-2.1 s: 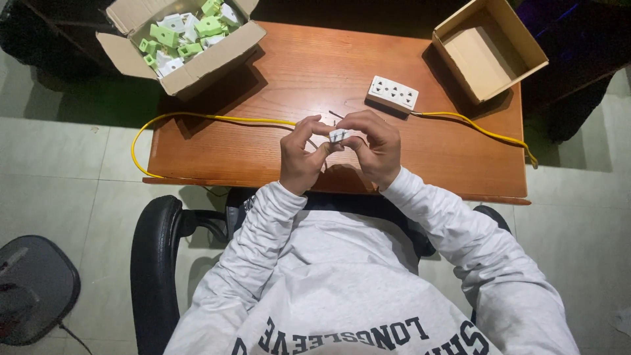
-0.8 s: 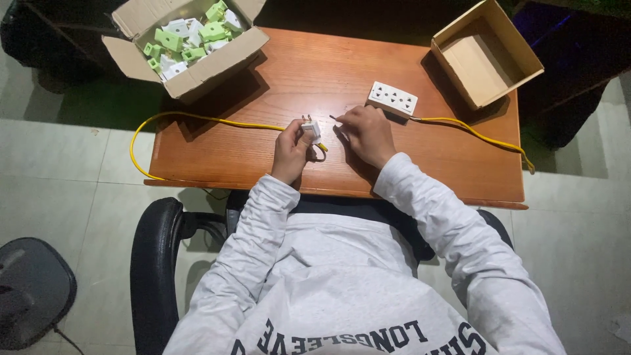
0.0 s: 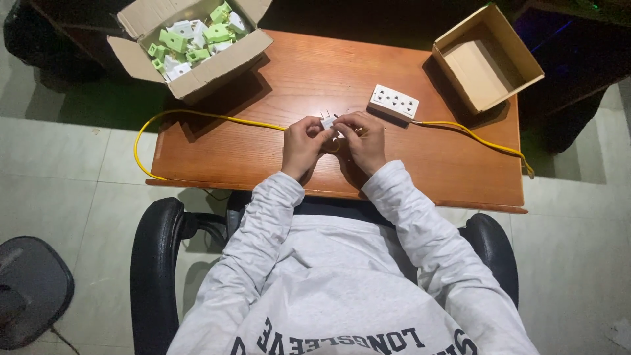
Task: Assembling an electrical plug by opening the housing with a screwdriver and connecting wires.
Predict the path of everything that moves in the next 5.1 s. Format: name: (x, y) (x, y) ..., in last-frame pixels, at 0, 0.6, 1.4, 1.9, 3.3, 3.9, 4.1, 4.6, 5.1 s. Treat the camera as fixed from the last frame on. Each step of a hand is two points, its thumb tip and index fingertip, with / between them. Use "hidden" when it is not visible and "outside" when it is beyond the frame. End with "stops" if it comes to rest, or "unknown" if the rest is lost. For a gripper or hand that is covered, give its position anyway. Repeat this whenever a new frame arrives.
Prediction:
white two-pin plug on a yellow cord: (329, 123) (331, 124) (329, 123) (328, 122) (329, 127) (335, 123) (335, 124) (341, 126) (341, 128)
red and yellow screwdriver: (339, 120) (339, 120) (339, 120) (339, 120) (385, 124) (405, 132) (432, 114) hidden hidden
left hand: (334, 133)/(327, 125) (337, 140)/(334, 125) (334, 129)/(333, 125) (333, 123)/(333, 120) (333, 129)/(331, 126) (340, 129)/(334, 127) (340, 128)/(336, 126) (342, 130)/(341, 126) (342, 133)/(342, 127)
right hand: (334, 123)/(333, 123) (330, 126)/(333, 109) (335, 124)/(335, 110) (362, 109)/(359, 104) (385, 122)/(383, 125) (412, 106)/(416, 113) (415, 117)/(421, 107) (388, 130)/(384, 131) (394, 129)/(394, 130)

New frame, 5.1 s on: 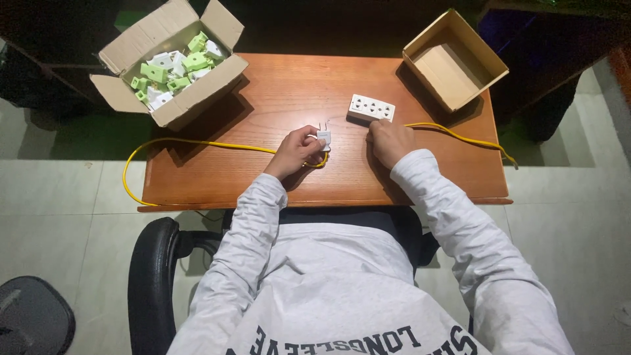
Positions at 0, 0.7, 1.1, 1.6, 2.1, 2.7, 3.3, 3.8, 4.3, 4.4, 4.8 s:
white two-pin plug on a yellow cord: (323, 139) (328, 141) (328, 141) (305, 130) (317, 141) (316, 164) (318, 147) (326, 141) (308, 135) (310, 136) (318, 142)
red and yellow screwdriver: hidden (351, 140) (353, 137) (363, 141) (378, 141) (335, 157) (349, 136) (351, 131) (357, 133) (359, 138) (363, 154)
left hand: (325, 143)/(324, 138) (328, 147)/(332, 135) (327, 146)/(329, 138) (306, 132)/(310, 127) (319, 146)/(320, 141) (318, 167)/(318, 166) (319, 152)/(321, 142) (328, 148)/(329, 137) (310, 137)/(312, 134) (311, 138)/(314, 136) (320, 146)/(321, 142)
right hand: (375, 134)/(375, 135) (337, 136)/(334, 139) (336, 133)/(332, 135) (346, 147)/(343, 140) (332, 144)/(328, 145) (330, 163)/(333, 161) (330, 146)/(325, 127) (333, 141)/(328, 115) (347, 135)/(343, 129) (341, 147)/(338, 140) (332, 168)/(333, 163)

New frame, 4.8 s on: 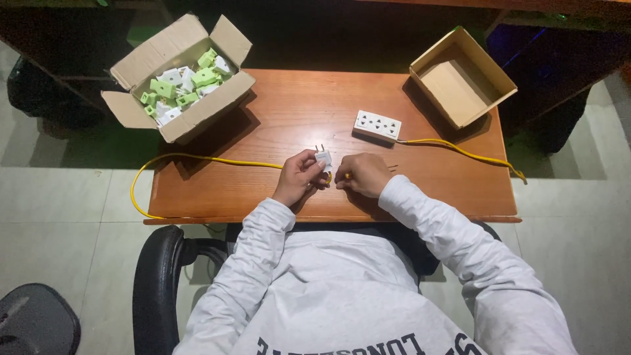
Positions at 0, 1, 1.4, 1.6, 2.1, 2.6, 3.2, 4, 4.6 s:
red and yellow screwdriver: (369, 172) (351, 156) (359, 152) (371, 144) (404, 156) (359, 147) (355, 148) (363, 138) (383, 191)
left hand: (325, 164)/(327, 159) (333, 165)/(333, 154) (332, 162)/(332, 153) (321, 155)/(325, 150) (334, 162)/(333, 155) (334, 164)/(334, 156) (332, 160)/(333, 153) (323, 154)/(326, 150) (316, 152)/(319, 148)
right hand: (337, 186)/(338, 181) (336, 158)/(339, 163) (342, 156)/(336, 157) (357, 148)/(354, 145) (355, 154)/(351, 155) (341, 154)/(340, 155) (336, 152)/(334, 156) (344, 140)/(340, 144) (332, 222)/(333, 209)

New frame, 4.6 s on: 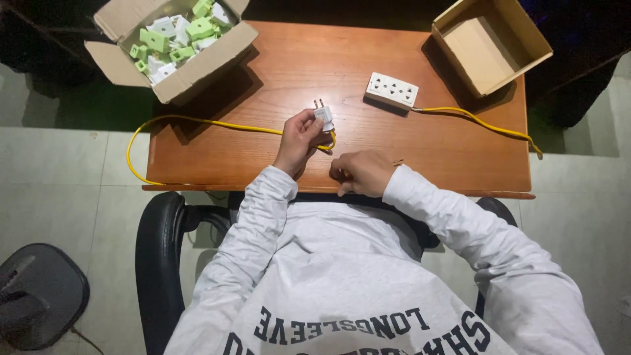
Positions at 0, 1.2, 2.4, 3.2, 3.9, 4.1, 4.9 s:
white two-pin plug on a yellow cord: (323, 117) (326, 121) (326, 121) (328, 120) (333, 132) (336, 135) (338, 131)
red and yellow screwdriver: (394, 163) (386, 149) stops
left hand: (323, 119)/(327, 115) (324, 123)/(328, 119) (325, 123)/(328, 120) (330, 124)/(333, 118) (339, 142)/(342, 132) (340, 142)/(343, 132) (338, 136)/(340, 122)
right hand: (338, 193)/(339, 180) (332, 201)/(326, 191) (339, 202)/(338, 197) (354, 229)/(336, 204) (369, 215)/(353, 205) (361, 211)/(350, 202) (342, 129)/(357, 120)

